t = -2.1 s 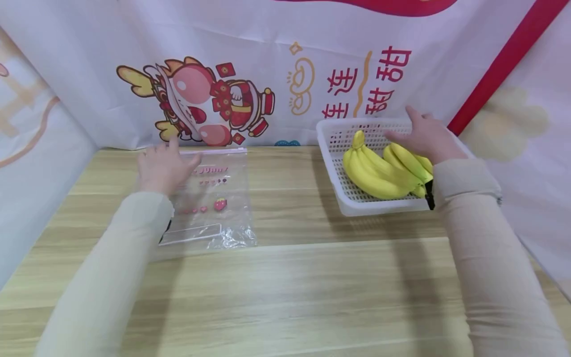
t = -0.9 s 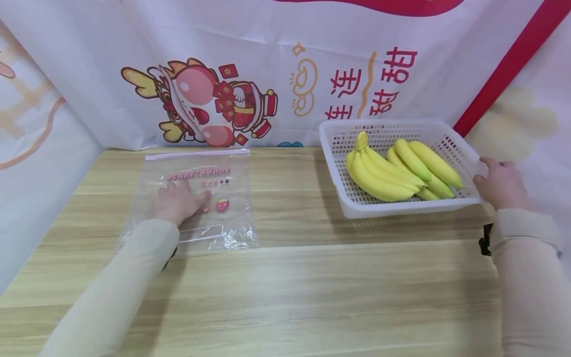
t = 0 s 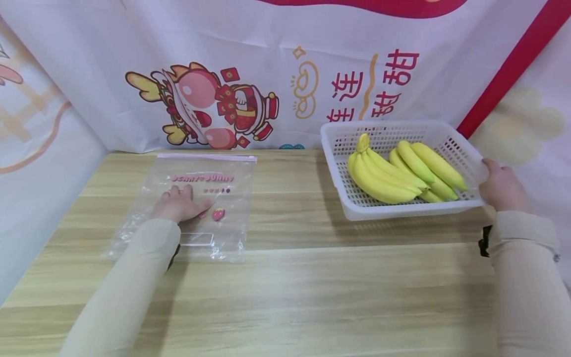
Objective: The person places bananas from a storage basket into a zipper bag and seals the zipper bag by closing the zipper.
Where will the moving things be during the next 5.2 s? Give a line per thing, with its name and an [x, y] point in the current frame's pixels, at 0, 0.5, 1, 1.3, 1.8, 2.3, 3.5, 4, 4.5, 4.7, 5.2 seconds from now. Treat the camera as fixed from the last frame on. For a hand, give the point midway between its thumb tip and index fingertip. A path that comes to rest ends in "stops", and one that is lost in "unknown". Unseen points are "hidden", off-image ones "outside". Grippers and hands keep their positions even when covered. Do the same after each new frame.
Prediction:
left hand: [197, 194] [195, 197] [197, 201] [197, 199] [190, 187] [192, 190] [200, 194] [202, 194] [204, 194] [206, 195] [209, 194]

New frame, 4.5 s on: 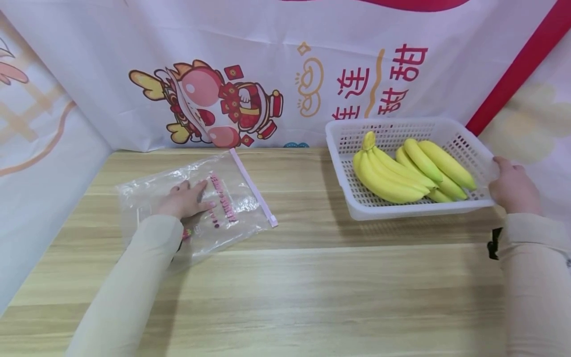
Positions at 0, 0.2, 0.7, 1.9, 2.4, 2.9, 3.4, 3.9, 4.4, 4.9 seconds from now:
left hand: [208, 193] [209, 194] [213, 193] [218, 195] [221, 190] [232, 185] [259, 195] [263, 201] [256, 207] [253, 203]

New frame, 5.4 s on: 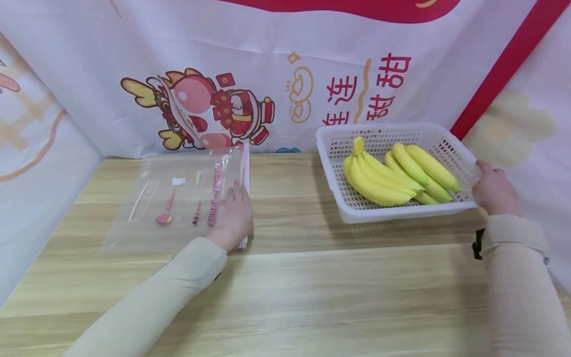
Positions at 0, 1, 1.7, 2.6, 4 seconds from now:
clear zipper bag: [185, 198] [187, 188] [192, 185] [193, 183] hidden
left hand: [241, 201] [235, 189] [236, 183] [233, 180] unknown
right hand: [475, 171] [476, 171] [476, 172] [477, 172] [437, 150]

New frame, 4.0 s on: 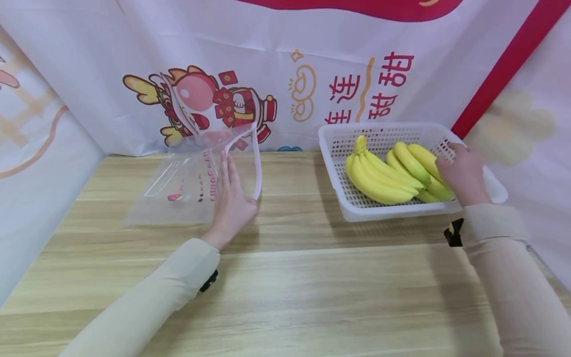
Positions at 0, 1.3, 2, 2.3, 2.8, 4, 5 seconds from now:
yellow banana bunch: [381, 178] [379, 179] [378, 179] [377, 179] [373, 180] [372, 182] [376, 163]
right hand: [440, 149] [380, 173] [380, 177] [379, 177] [375, 172] [374, 176] [380, 157]

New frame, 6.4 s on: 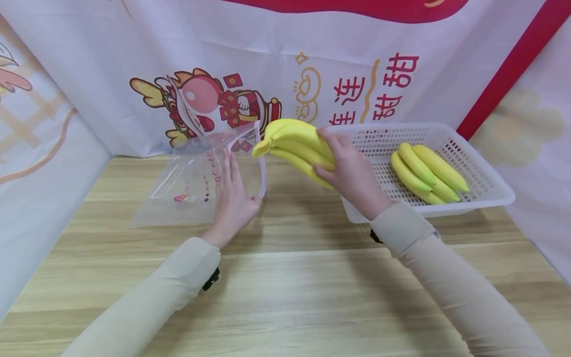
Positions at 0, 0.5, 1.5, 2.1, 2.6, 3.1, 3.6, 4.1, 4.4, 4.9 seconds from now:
clear zipper bag: [203, 179] [203, 179] [209, 177] [212, 176] [213, 175] [212, 171] [214, 171] [217, 174] stops
yellow banana bunch: [299, 148] [285, 157] [280, 158] [274, 163] [272, 160] [270, 155] [267, 160] [264, 164] [263, 166] [254, 170]
left hand: [242, 175] [242, 173] [251, 171] [258, 170] [255, 166] [253, 155] [257, 154] [255, 157] stops
right hand: [311, 148] [296, 156] [294, 157] [287, 162] [287, 154] [287, 148] [282, 152] [280, 154] [278, 154] [273, 156]

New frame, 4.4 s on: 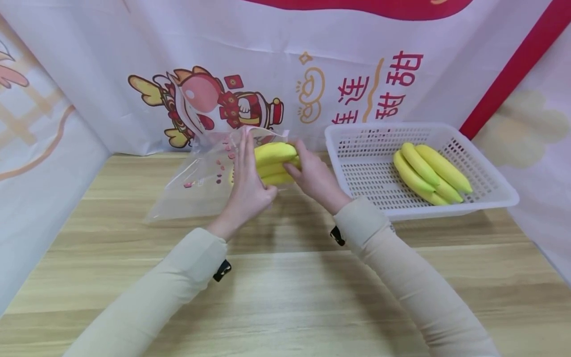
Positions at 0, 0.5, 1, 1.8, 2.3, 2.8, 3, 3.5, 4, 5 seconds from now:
clear zipper bag: [219, 175] [219, 176] [218, 182] [222, 185] [224, 185] [224, 185] [224, 185] [224, 186] [224, 186] hidden
yellow banana bunch: [265, 167] [256, 171] [242, 181] [244, 186] stops
right hand: [281, 154] [275, 156] [269, 163] [323, 142] [377, 145] [413, 154] [422, 154] [420, 156] [424, 159] [419, 167]

